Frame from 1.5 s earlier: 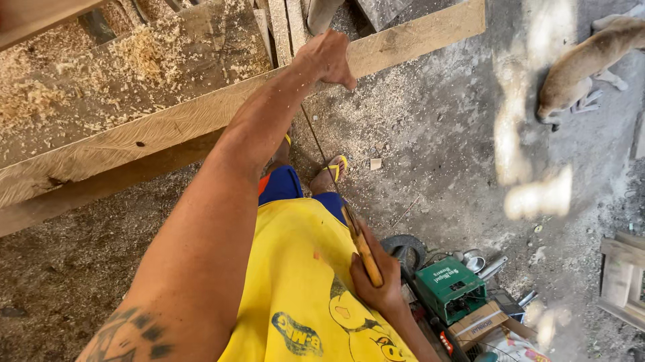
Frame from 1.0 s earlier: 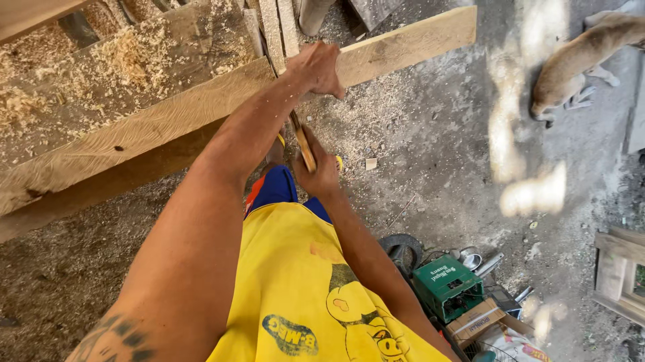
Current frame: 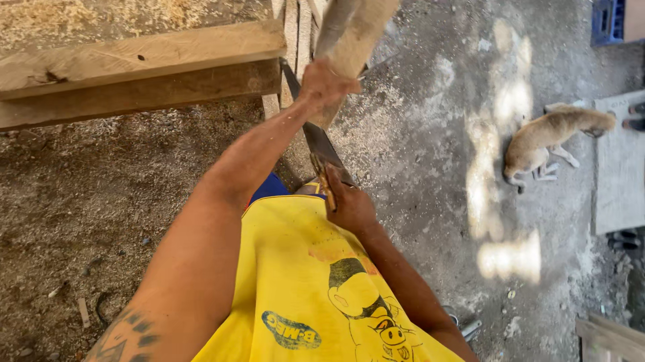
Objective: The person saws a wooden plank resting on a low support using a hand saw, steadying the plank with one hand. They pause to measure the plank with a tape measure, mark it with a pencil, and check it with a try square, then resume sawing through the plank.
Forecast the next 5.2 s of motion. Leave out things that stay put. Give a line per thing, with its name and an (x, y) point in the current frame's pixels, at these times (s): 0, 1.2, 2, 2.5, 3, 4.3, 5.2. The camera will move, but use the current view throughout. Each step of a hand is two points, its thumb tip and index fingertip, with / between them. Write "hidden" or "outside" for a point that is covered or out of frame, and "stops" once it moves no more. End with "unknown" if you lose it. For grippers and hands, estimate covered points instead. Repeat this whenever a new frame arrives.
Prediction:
hand saw with wooden handle: (316, 141) (77, 134) outside outside outside stops
short wooden plank piece: (355, 48) (87, 39) outside outside outside outside hidden
green and black tape measure: hidden hidden outside outside outside (204, 59) (154, 62)
yellow pencil: hidden hidden outside outside outside (232, 47) (296, 32)
left hand: (354, 92)/(339, 78) (152, 111)/(137, 102) outside outside outside (230, 66)/(215, 63) (174, 63)/(162, 56)
right hand: (329, 194)/(332, 165) (239, 159)/(237, 134) (156, 39)/outside (168, 51)/outside outside (229, 61)/(235, 62) (298, 23)/(303, 31)

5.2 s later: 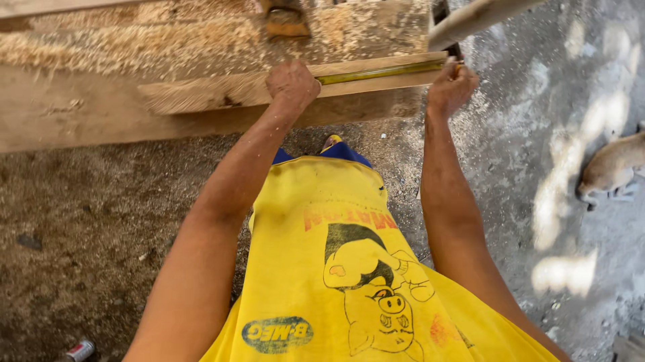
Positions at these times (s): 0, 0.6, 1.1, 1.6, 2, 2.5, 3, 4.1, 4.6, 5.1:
green and black tape measure: (300, 80) (232, 89) (233, 88) (232, 89) (232, 89) (244, 83) (262, 64) (241, 19) (237, 34) (237, 34)
yellow pencil: (459, 66) (279, 93) (278, 101) (280, 103) (277, 100) (301, 99) (295, 76) hidden hidden hidden
metal try square: hidden hidden hidden hidden hidden hidden hidden outside (284, 12) (328, 17)
left hand: (311, 79)/(298, 69) (250, 79)/(239, 81) (249, 81)/(241, 83) (249, 84)/(241, 85) (249, 84)/(240, 87) (283, 74)/(260, 86) (285, 59)/(263, 55) (283, 39)/(269, 32) (301, 79)/(303, 98) (292, 61)/(263, 121)
right hand: (448, 49)/(447, 55) (274, 83)/(280, 79) (275, 87)/(283, 90) (278, 92)/(285, 92) (277, 91)/(283, 91) (304, 77)/(308, 91) (282, 69)/(282, 54) outside (306, 53)/(317, 40) (338, 65)/(350, 51)

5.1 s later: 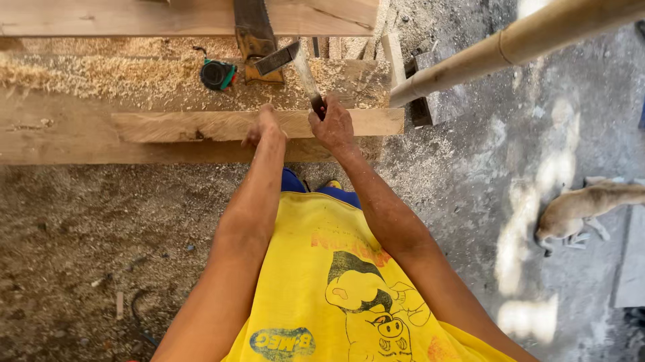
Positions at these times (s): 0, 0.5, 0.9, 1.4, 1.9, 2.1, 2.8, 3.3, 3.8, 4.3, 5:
wooden plank with dark knot: (260, 125) (249, 119) (317, 101) (325, 138) (347, 133) (357, 137) stops
yellow pencil: hidden hidden hidden hidden hidden hidden hidden (400, 153) (391, 158) (390, 153) (386, 171)
metal try square: (302, 68) (327, 82) (393, 99) (421, 139) (385, 133) (383, 142) (376, 143) stops
left hand: (270, 101)/(238, 153) (282, 115)/(247, 126) (323, 112)/(293, 78) (339, 149)/(348, 116) (350, 154)/(351, 114) (366, 156)/(362, 119) (381, 120)/(376, 105) (381, 128)/(374, 106) stops
right hand: (311, 109)/(322, 98) (327, 122)/(341, 117) (372, 134)/(385, 134) (396, 167)/(409, 167) (373, 166)/(386, 163) (372, 170)/(382, 164) (384, 169)/(385, 165) (400, 155)/(398, 150) (387, 155)/(390, 141) (387, 151)/(390, 137) (386, 172)/(385, 162)

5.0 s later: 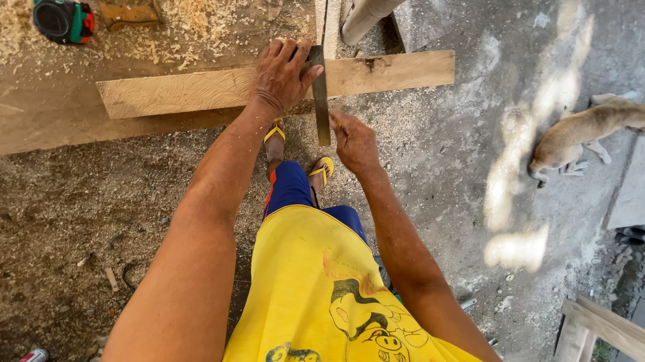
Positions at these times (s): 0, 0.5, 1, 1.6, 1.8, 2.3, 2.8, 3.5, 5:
hand saw with wooden handle: (129, 11) (129, 11) (129, 11) (129, 11) (129, 11) (129, 11) outside outside (353, 17)
wooden plank with dark knot: (278, 83) (278, 83) (278, 83) (278, 83) (278, 83) (278, 83) (278, 83) (278, 83) (286, 51)
yellow pencil: (334, 121) (326, 122) hidden hidden hidden outside outside hidden hidden
metal try square: (319, 86) (315, 78) outside outside outside outside outside outside hidden
left hand: (321, 66)/(309, 38) (310, 53)/(304, 31) outside outside outside outside outside outside (292, 75)/(314, 22)
right hand: (334, 122)/(332, 110) (310, 126)/(324, 114) (249, 19)/(264, 9) outside outside outside outside (243, 58)/(252, 49) (350, 106)/(365, 85)

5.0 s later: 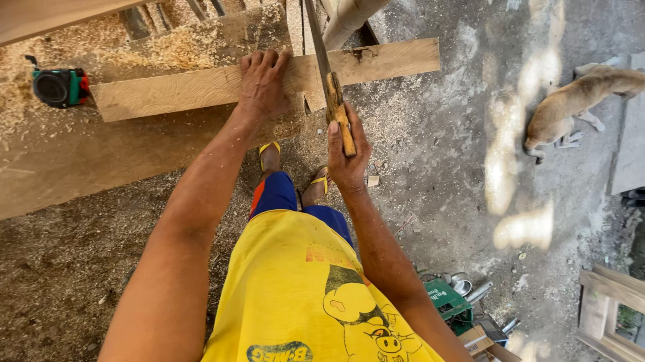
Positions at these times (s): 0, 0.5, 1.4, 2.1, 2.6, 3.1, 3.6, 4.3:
hand saw with wooden handle: (321, 55) (322, 66) (315, 57) (321, 100) (320, 96) (316, 74) (312, 60) (322, 110)
left hand: (278, 98)/(291, 47) (276, 93)/(284, 40) (306, 50)/(280, 60) (304, 53)/(278, 65) (307, 51)/(280, 61) (305, 52)/(278, 63) (305, 48)/(278, 62) (302, 46)/(279, 55)
right hand: (334, 125)/(346, 102) (332, 134)/(344, 112) (328, 136)/(341, 111) (335, 181)/(348, 158) (332, 174)/(346, 152) (326, 153)/(340, 131) (323, 130)/(335, 108) (335, 188)/(347, 167)

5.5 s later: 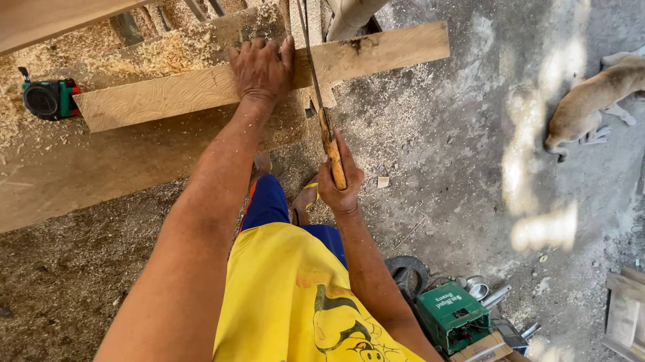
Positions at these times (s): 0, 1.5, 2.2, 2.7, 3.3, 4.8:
hand saw with wooden handle: (314, 78) (324, 60) (319, 44) (314, 28) (316, 39) (317, 37)
wooden plank with dark knot: (265, 74) (262, 46) stops
left hand: (293, 35)/(275, 53) (295, 7)/(273, 26) (293, 0)/(269, 19) (295, 5)/(271, 25) (294, 4)/(270, 24) (295, 11)/(273, 27)
right hand: (327, 159)/(339, 130) (340, 136)/(351, 109) (329, 109)/(338, 80) (328, 101)/(335, 71) (328, 109)/(336, 79) (329, 112)/(337, 80)

